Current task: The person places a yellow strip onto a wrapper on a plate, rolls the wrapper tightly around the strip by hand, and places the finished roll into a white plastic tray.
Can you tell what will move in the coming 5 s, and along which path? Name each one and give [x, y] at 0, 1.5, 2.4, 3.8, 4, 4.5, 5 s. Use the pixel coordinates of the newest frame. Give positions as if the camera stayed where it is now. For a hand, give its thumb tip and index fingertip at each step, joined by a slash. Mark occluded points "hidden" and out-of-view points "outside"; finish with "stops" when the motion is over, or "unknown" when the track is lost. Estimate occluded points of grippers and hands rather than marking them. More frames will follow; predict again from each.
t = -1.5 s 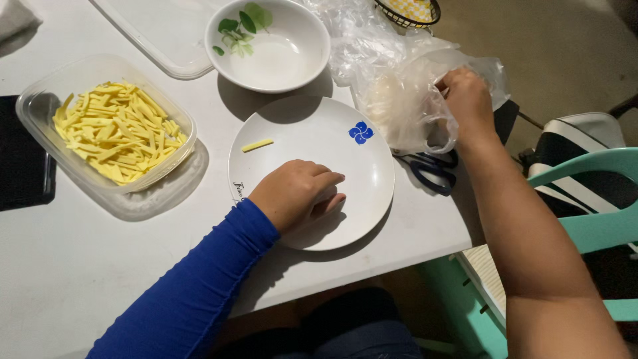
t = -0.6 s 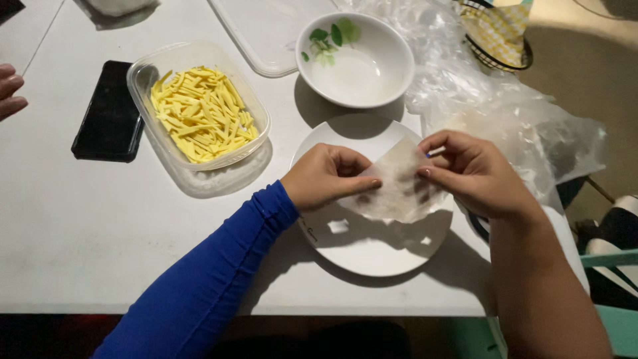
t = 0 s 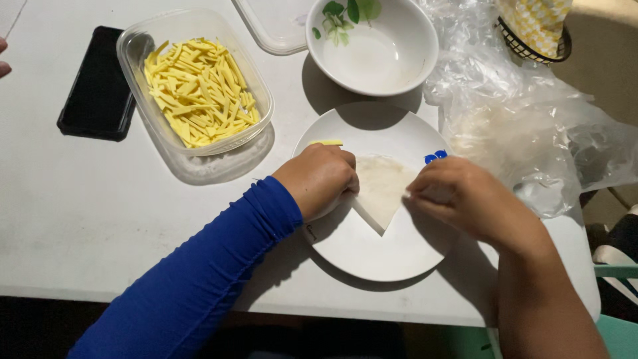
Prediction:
thin pale spring roll wrapper: [381, 189] hidden hidden [358, 194] [358, 194] [371, 183] [359, 168]
yellow cheese strip: hidden hidden hidden hidden [352, 224] [363, 212] [355, 199]
left hand: [346, 192]/[350, 193] [378, 242]/[369, 225] [370, 234]/[366, 218] [340, 150]/[336, 130] [354, 162]/[349, 155] [346, 186]/[348, 186] [334, 204]/[327, 202]
right hand: [412, 206]/[410, 196] [267, 81]/[263, 73] [203, 68]/[204, 61] [375, 176]/[372, 157] [384, 230]/[383, 218] [401, 217]/[393, 201] [375, 214]/[375, 201]

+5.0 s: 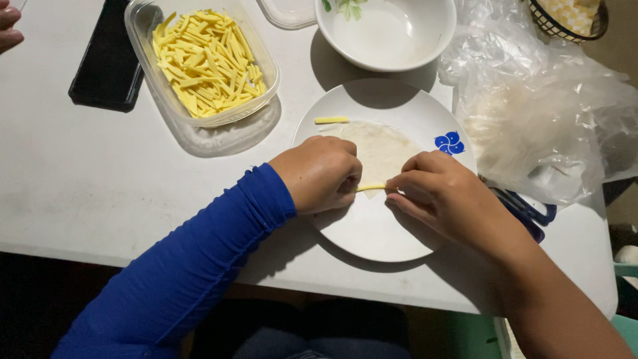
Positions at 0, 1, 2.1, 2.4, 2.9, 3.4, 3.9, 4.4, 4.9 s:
left hand: [349, 192]/[342, 189] [368, 189]/[356, 188] [374, 190]/[363, 185] [372, 190]/[362, 187] [368, 195]/[363, 187] [364, 194]/[360, 194] [371, 197]/[365, 191] [370, 195]/[363, 193] [375, 190]/[376, 185]
right hand: [393, 203]/[392, 189] [379, 196]/[383, 184] [382, 198]/[384, 188] [382, 196]/[385, 187] [383, 194]/[391, 189] [389, 194]/[387, 185] [382, 205]/[386, 195] [380, 199]/[382, 187] [381, 197]/[385, 185]

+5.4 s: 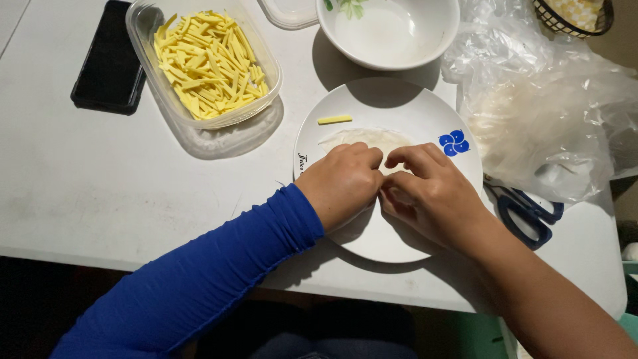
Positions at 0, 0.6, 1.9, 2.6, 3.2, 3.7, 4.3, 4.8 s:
thin pale spring roll wrapper: [379, 144] [382, 146] [367, 166] [377, 174] [368, 166] [366, 174] [371, 186] [370, 184]
left hand: [375, 189]/[374, 185] [374, 186]/[371, 182] [388, 243]/[383, 197] [422, 260]/[385, 171] [410, 249]/[391, 162] [370, 230]/[371, 192] [372, 247]/[374, 194] [375, 243]/[372, 192]
right hand: [386, 199]/[386, 185] [387, 193]/[386, 178] [384, 209]/[386, 197] [436, 189]/[434, 169] [399, 192]/[403, 182] [385, 208]/[392, 198] [383, 36]/[391, 22] [390, 22]/[390, 21]

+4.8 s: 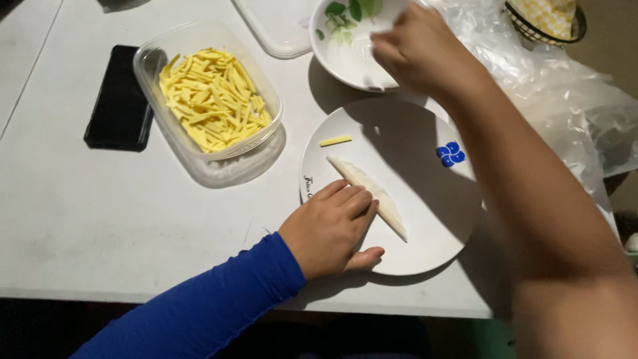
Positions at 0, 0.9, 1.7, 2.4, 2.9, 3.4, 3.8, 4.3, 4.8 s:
thin pale spring roll wrapper: [369, 195] [369, 193] [365, 193] [371, 199] [368, 190] [379, 199] [388, 200] [391, 197] [398, 180]
left hand: [379, 253]/[371, 203] [381, 248]/[370, 203] [380, 255]/[365, 204] [382, 259]/[372, 208] [378, 256]/[368, 216] [391, 266]/[379, 208] [398, 273]/[388, 195] [410, 278]/[403, 184] [427, 253]/[421, 162]
right hand: [374, 43]/[374, 42] [422, 246]/[398, 208] [399, 246]/[390, 168] [371, 87]/[378, 52] [375, 244]/[363, 171] [407, 280]/[399, 202] [445, 248]/[440, 188] [437, 202]/[429, 183] [435, 194]/[436, 179]

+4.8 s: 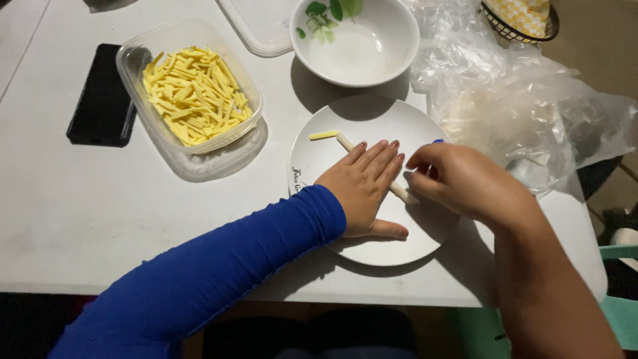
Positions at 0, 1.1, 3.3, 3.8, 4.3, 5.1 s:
thin pale spring roll wrapper: [377, 170] [379, 163] [541, 283] [548, 282] hidden hidden
left hand: [406, 237]/[398, 151] [358, 165]/[364, 157] unknown
right hand: [411, 181]/[413, 168] outside [536, 279]/[535, 284] [541, 281]/[538, 282] outside [565, 112]/[570, 113]

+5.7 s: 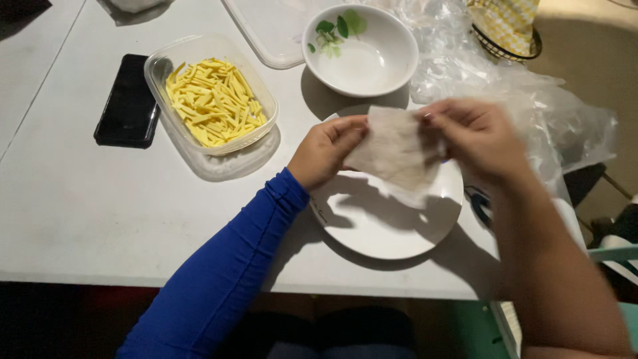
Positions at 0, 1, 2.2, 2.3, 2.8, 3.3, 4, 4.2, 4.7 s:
thin pale spring roll wrapper: [395, 152] [378, 149] [371, 189] [370, 187] [370, 187] [370, 187] hidden hidden hidden
clear plastic tub of yellow strips: [211, 97] [211, 97] [211, 97] [211, 97] [211, 97] [195, 104] [202, 117] stops
left hand: [360, 133]/[373, 124] [346, 132]/[354, 110] [348, 180]/[353, 152] [349, 177]/[351, 149] [383, 207]/[376, 197] [382, 221]/[371, 206] [383, 216]/[384, 194] [384, 214]/[396, 182] [387, 213]/[398, 174]
right hand: [435, 118]/[419, 122] [416, 136]/[415, 131] [392, 176]/[389, 148] [393, 166]/[394, 138] [354, 125]/[356, 116] [240, 152]/[232, 143] [209, 111]/[224, 100] [212, 111]/[222, 98] [220, 112]/[231, 100]

